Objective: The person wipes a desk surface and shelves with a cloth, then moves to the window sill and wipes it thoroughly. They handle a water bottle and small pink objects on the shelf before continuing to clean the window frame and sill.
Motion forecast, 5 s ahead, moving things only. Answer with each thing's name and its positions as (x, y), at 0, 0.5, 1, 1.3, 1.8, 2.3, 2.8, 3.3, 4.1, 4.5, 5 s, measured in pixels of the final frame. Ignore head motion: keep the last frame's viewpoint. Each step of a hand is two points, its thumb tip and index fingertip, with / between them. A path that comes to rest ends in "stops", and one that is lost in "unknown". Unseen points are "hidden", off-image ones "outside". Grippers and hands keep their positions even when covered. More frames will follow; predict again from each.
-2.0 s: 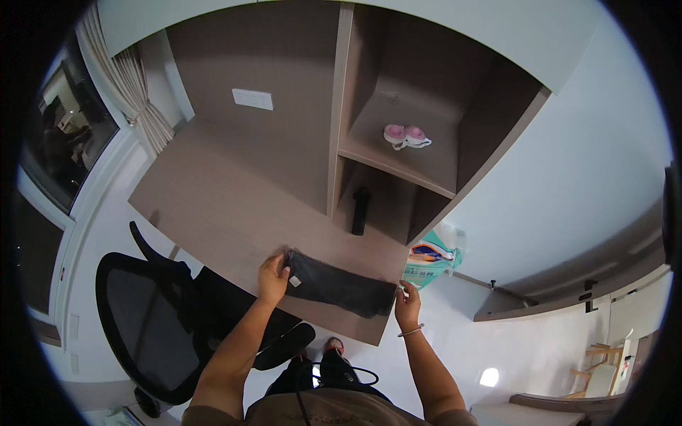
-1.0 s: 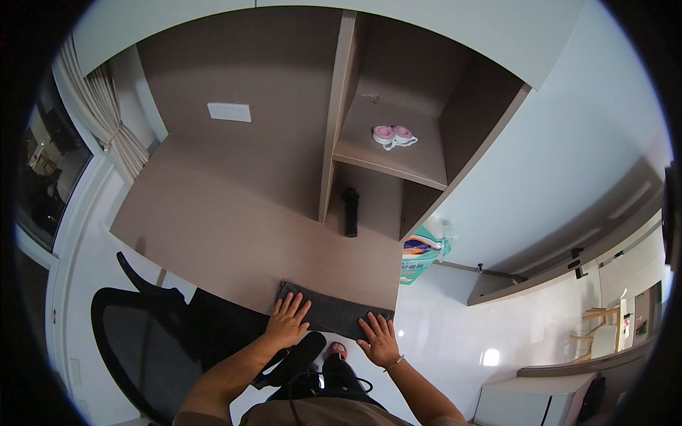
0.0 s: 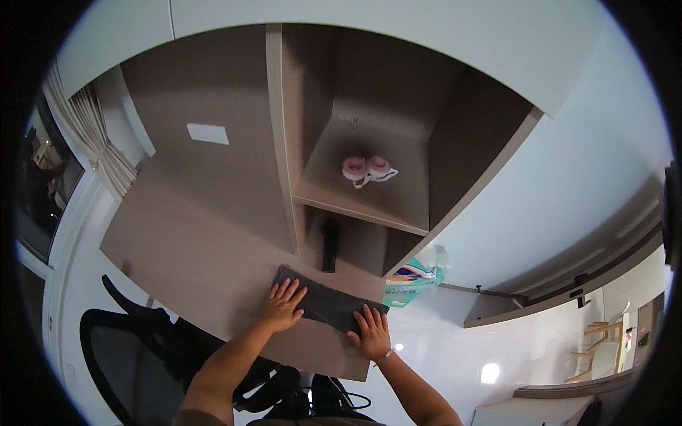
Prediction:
dark gray cloth: (329, 305) (327, 296) (311, 362) (322, 340) (328, 285) (329, 314) (329, 295) stops
black electric shaver: (329, 246) (329, 246) (329, 246) (329, 246) (329, 246) (329, 246) (329, 246) (330, 242) (258, 296) (246, 289) (244, 294)
left hand: (302, 311)/(304, 289) (301, 307)/(307, 286) (284, 370)/(291, 352) (299, 344)/(306, 325) (307, 295)/(310, 274) (303, 323)/(309, 303) (313, 289)/(307, 277) (340, 263)/(318, 257) (262, 318)/(255, 314) (253, 311)/(241, 306) (310, 309)/(311, 287)
right hand: (349, 335)/(357, 313) (343, 319)/(349, 297) (326, 391)/(332, 369) (337, 365)/(345, 343) (345, 303)/(351, 284) (345, 339)/(350, 317) (344, 317)/(348, 296) (349, 321)/(351, 299) (348, 320)/(352, 296) (351, 318)/(354, 296) (336, 328)/(341, 306)

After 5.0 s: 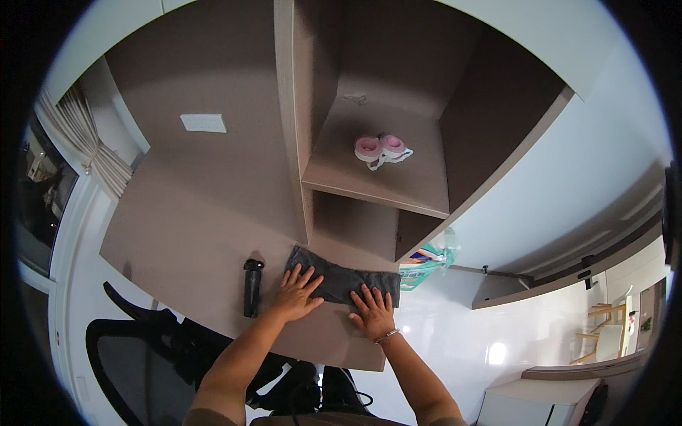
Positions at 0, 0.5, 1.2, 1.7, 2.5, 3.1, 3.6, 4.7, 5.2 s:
dark gray cloth: (341, 282) (348, 259) (356, 263) (361, 228) (360, 233) (359, 237) (336, 326) (329, 336) (332, 333)
black electric shaver: (253, 288) (253, 288) (253, 288) (253, 288) (253, 288) (253, 288) (253, 288) (250, 290) (293, 298)
left hand: (321, 299)/(320, 276) (340, 290)/(333, 266) (349, 281)/(339, 263) (352, 242)/(349, 228) (360, 188)/(356, 177) (348, 246)/(345, 234) (322, 340)/(321, 319) (267, 295)/(253, 286) (300, 298)/(285, 286)
right hand: (349, 317)/(353, 294) (357, 287)/(364, 266) (365, 287)/(372, 268) (362, 250)/(370, 234) (374, 191)/(379, 179) (364, 250)/(370, 237) (345, 342)/(350, 324) (342, 358)/(345, 337) (354, 351)/(356, 330)

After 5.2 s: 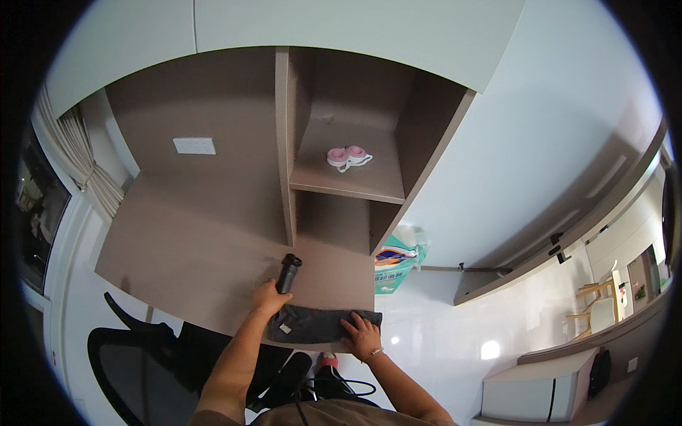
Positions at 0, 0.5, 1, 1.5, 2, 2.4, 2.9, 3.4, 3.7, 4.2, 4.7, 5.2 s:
dark gray cloth: (322, 326) (336, 325) (330, 326) (331, 327) (331, 289) (335, 263) (346, 187) (350, 185) (349, 181) (351, 170) stops
black electric shaver: (287, 277) (315, 226) (312, 219) (305, 231) stops
pink tape roll: (337, 157) (337, 157) (337, 157) (337, 157) (337, 157) (337, 157) (337, 157) (337, 157) (337, 157) (337, 157) (338, 154) (343, 140)
pink tape roll with loose white strip: (356, 154) (356, 154) (356, 154) (356, 154) (356, 154) (356, 154) (356, 154) (356, 154) (356, 154) (356, 154) (357, 155) (368, 137)
left hand: (290, 296)/(275, 287) (318, 248)/(305, 245) (312, 255)/(300, 246) (295, 320)/(286, 307) (292, 281)/(285, 272) (284, 251)/(279, 240) (305, 186)/(304, 173) (315, 182)/(313, 166) (323, 193)/(322, 186) (327, 179)/(320, 173) (337, 160)/(333, 144) (346, 155)/(334, 129)
right hand: (344, 341)/(343, 321) (358, 344)/(355, 326) (360, 343)/(358, 329) (367, 325)/(376, 315) (372, 293)/(378, 290) (387, 261)/(392, 248) (392, 204)/(387, 188) (375, 197)/(379, 189) (368, 201)/(369, 190) (368, 173)/(370, 170) (352, 166)/(364, 146) (362, 153)/(377, 133)

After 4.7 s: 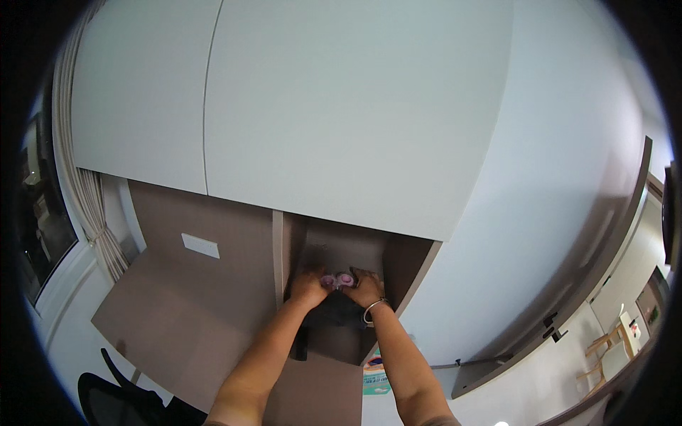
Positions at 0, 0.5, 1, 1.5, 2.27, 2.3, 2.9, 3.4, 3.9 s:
dark gray cloth: (337, 310) (337, 310) (337, 310) (337, 310) (337, 310) (337, 310) (318, 310) (326, 311) (326, 315)
pink tape roll: (328, 281) (330, 275) (292, 390) (291, 394) stops
pink tape roll with loose white strip: (345, 280) (353, 270) (347, 385) (329, 407) stops
small metal keys: (320, 246) (320, 246) (320, 246) (320, 246) (320, 246) (320, 246) (316, 345) (316, 416) (314, 410)
left hand: (328, 283)/(324, 269) (334, 284)/(324, 261) (297, 396)/(289, 381) (295, 402)/(291, 389) (288, 342)/(280, 328) (287, 338)/(278, 324) (282, 312)/(276, 313) (284, 312)/(282, 305) (296, 325)/(300, 314)
right hand: (342, 288)/(353, 268) (349, 280)/(362, 262) (343, 394)/(352, 380) (325, 414)/(331, 401) (343, 264)/(341, 259) (340, 261)/(338, 255) (332, 248)/(331, 247) (321, 413)/(318, 410) (353, 351)/(351, 339)

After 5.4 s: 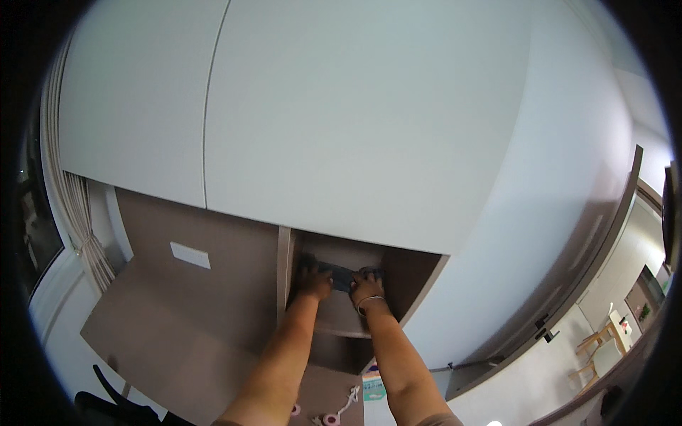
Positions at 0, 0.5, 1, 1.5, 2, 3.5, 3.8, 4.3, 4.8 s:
dark gray cloth: (340, 277) (338, 330) outside outside outside stops
pink tape roll: (295, 409) (295, 409) (295, 409) (295, 409) (294, 407) (321, 300) stops
pink tape roll with loose white strip: (331, 420) (331, 420) (331, 420) (331, 419) (331, 417) (371, 308) stops
left hand: (330, 281)/(330, 273) (324, 321)/(328, 314) outside outside/(294, 421) (296, 412)/(293, 395) (319, 319)/(319, 303) (293, 358)/(293, 348) (281, 387)/(281, 380) (300, 405)/(302, 398)
right hand: (352, 284)/(355, 275) (359, 327)/(361, 317) outside (333, 422)/(337, 414) (328, 424)/(334, 407) (339, 367)/(333, 350) (341, 350)/(337, 331) (348, 332)/(343, 323) (372, 307)/(374, 286)

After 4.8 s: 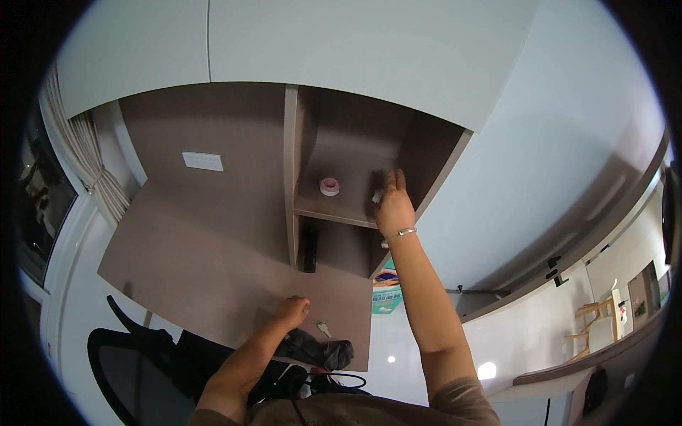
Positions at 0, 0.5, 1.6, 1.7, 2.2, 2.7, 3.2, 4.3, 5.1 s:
dark gray cloth: (312, 350) (312, 350) (310, 350) (308, 348) (293, 320) (273, 310) (258, 304) (245, 307) (245, 307)
small metal keys: (323, 328) (332, 290) (353, 171) stops
left hand: (307, 311)/(309, 304) (330, 294)/(328, 291) (293, 348)/(296, 336) (300, 358)/(302, 341) (294, 337)/(291, 318) (280, 333)/(274, 314) (260, 320)/(256, 303) (205, 330)/(204, 311) (243, 345)/(239, 325)
right hand: (386, 197)/(388, 175) (391, 207)/(391, 191) (338, 344)/(330, 335) (326, 370)/(320, 356) (315, 346)/(313, 329) (294, 332)/(293, 316) (279, 330)/(277, 313) (298, 351)/(298, 338) (278, 341)/(278, 326)

